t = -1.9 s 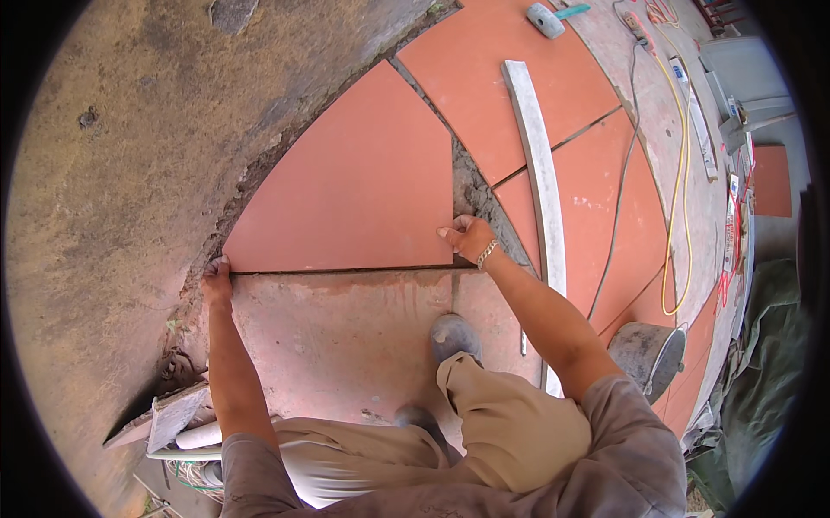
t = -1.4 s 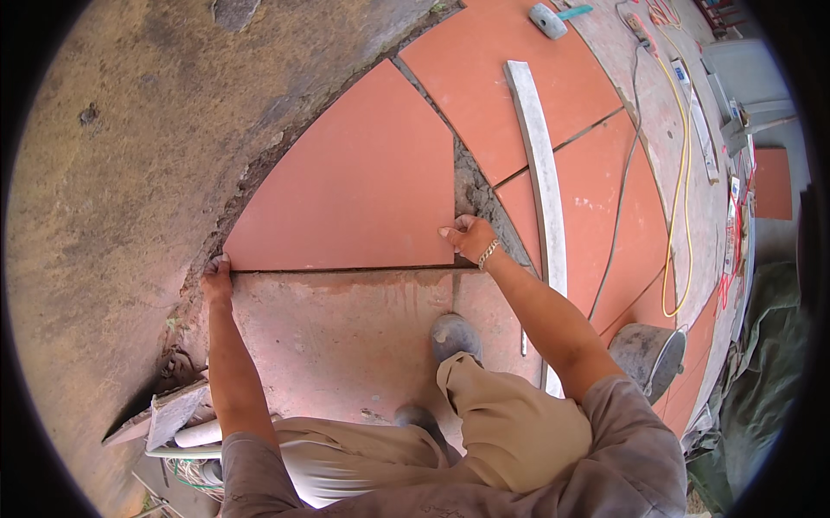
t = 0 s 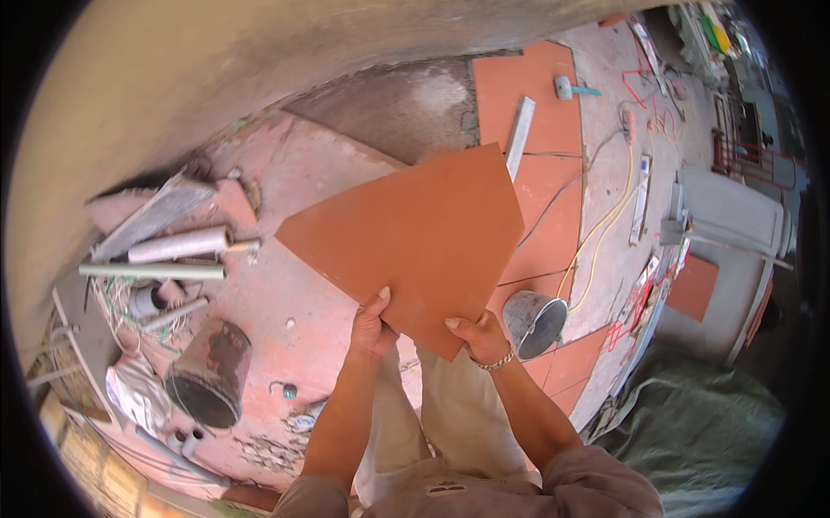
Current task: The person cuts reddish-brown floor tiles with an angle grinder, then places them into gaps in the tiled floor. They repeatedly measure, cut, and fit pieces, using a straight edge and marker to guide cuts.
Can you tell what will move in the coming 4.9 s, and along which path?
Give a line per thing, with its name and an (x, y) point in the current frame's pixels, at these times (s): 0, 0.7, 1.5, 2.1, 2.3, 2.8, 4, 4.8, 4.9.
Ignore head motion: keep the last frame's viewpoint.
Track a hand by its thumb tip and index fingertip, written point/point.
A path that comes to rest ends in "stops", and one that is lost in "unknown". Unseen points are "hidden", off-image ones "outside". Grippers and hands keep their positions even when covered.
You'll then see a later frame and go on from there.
five-sided reddish-brown tile: (418, 240) (357, 483) (382, 480) (379, 458) stops
blue corded angle grinder: hidden (319, 416) (319, 416) (318, 417) (317, 416) (350, 468) (358, 462) stops
left hand: (384, 289)/(394, 275) (378, 481)/(377, 468) (401, 481)/(396, 476) (409, 454)/(410, 446) (419, 455)/(422, 449) (374, 453)/(359, 461) (391, 454)/(370, 467) unknown
right hand: (451, 322)/(444, 303) (447, 408)/(450, 397) (418, 393)/(416, 379) (333, 394)/(314, 387) (327, 393)/(312, 387) (344, 453)/(345, 448) (372, 452)/(352, 443) stops

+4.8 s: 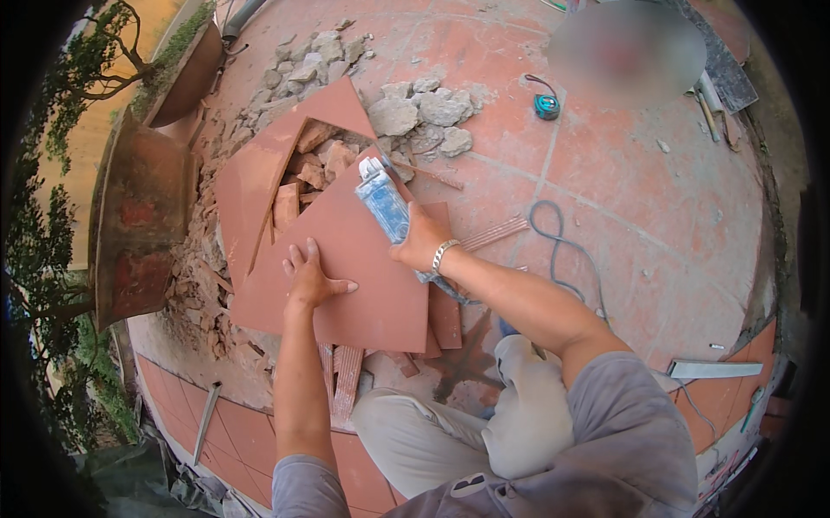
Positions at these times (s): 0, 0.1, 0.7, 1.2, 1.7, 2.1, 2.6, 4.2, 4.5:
blue corded angle grinder: (386, 207) (386, 206) (386, 206) (387, 212) (390, 217) (392, 220) (394, 224) (382, 208) (384, 210)
right hand: (395, 251)/(419, 202) (395, 251)/(418, 204) (396, 252)/(419, 203) (400, 254)/(419, 218) (405, 258)/(425, 221) (406, 260)/(426, 223) (407, 268)/(431, 219) (395, 252)/(418, 206) (398, 252)/(420, 209)

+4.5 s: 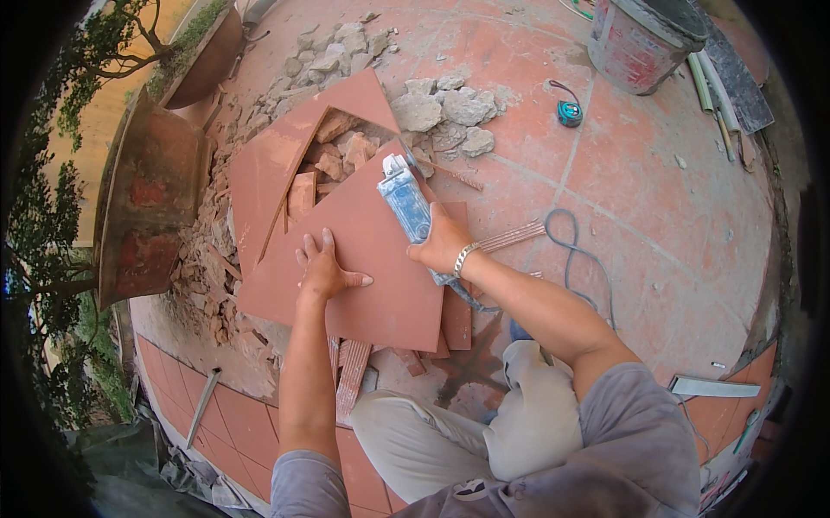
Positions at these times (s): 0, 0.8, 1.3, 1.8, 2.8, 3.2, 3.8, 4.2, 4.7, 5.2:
blue corded angle grinder: (407, 205) (411, 210) (413, 214) (417, 218) (423, 226) (425, 227) (427, 231) (428, 235) stops
right hand: (415, 249)/(440, 207) (419, 253)/(442, 219) (421, 256)/(444, 219) (424, 260)/(449, 217) (429, 272)/(455, 225) (430, 274)/(457, 227) (434, 276)/(457, 230) (436, 280)/(459, 231) (437, 282)/(458, 236) (440, 285)/(460, 239)

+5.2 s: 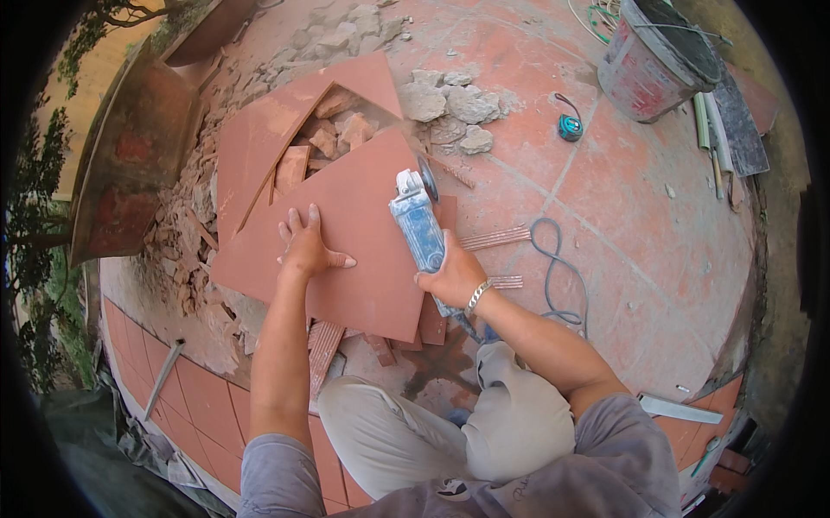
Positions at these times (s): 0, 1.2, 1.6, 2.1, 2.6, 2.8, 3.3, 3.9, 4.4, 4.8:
blue corded angle grinder: (420, 231) (423, 237) (424, 239) (424, 241) (426, 244) (427, 245) (438, 238) (488, 215) (493, 215) (504, 178)
right hand: (423, 276)/(448, 233) (427, 285)/(453, 239) (427, 287)/(454, 241) (428, 288)/(455, 247) (428, 291)/(454, 251) (428, 292)/(455, 252) (434, 283)/(457, 250) (491, 227)/(477, 220) (496, 225)/(481, 221) (501, 220)/(518, 179)

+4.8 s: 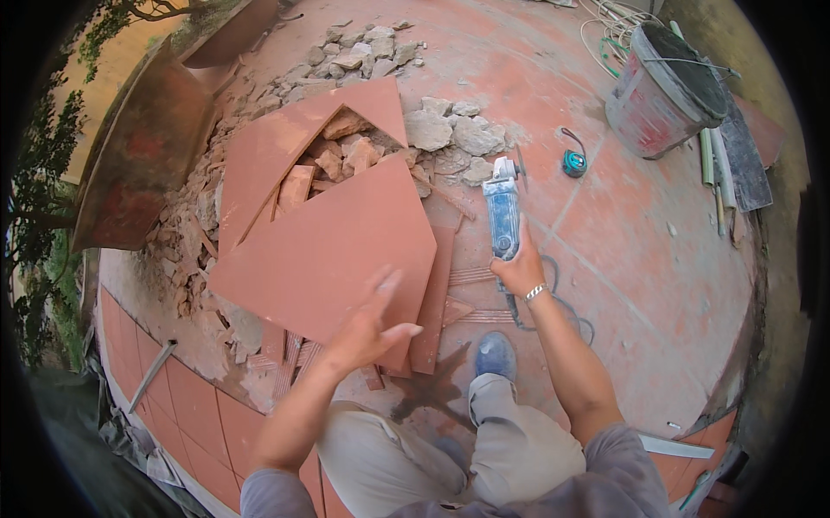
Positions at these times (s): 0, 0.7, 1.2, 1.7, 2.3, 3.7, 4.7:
five-sided reddish-brown tile: (341, 256) (341, 258) (333, 242) (539, 413) hidden (745, 366) (741, 370)
blue corded angle grinder: (503, 214) (527, 207) (531, 213) (531, 213) (531, 213) hidden hidden
left hand: (409, 330)/(391, 271) (320, 327)/(328, 319) (289, 300)/(297, 295) (353, 404)/(360, 371) unknown
right hand: (498, 255)/(518, 214) (527, 250)/(553, 218) (601, 406)/(621, 385) (641, 484)/(611, 486) (736, 456)/(726, 448) (715, 424)/(705, 422) (717, 410)/(703, 419)

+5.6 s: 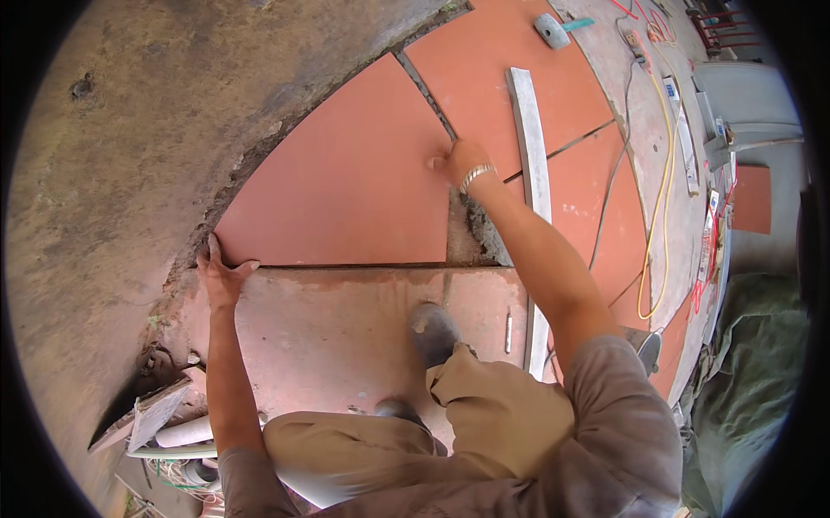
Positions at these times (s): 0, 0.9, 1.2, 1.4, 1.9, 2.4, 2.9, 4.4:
left hand: (253, 266)/(211, 233) (257, 261)/(213, 232) (260, 259)/(216, 231) (261, 259)/(215, 233) (264, 256)/(218, 230) (205, 249)/(203, 243) (211, 248)/(210, 248) (207, 248)/(208, 250)
right hand: (429, 161)/(451, 166) (435, 210)/(444, 212) (440, 209)/(447, 209) (439, 207)/(445, 209) (443, 205)/(450, 207) (443, 203)/(454, 207) (437, 218)/(450, 213) (431, 220)/(444, 208)

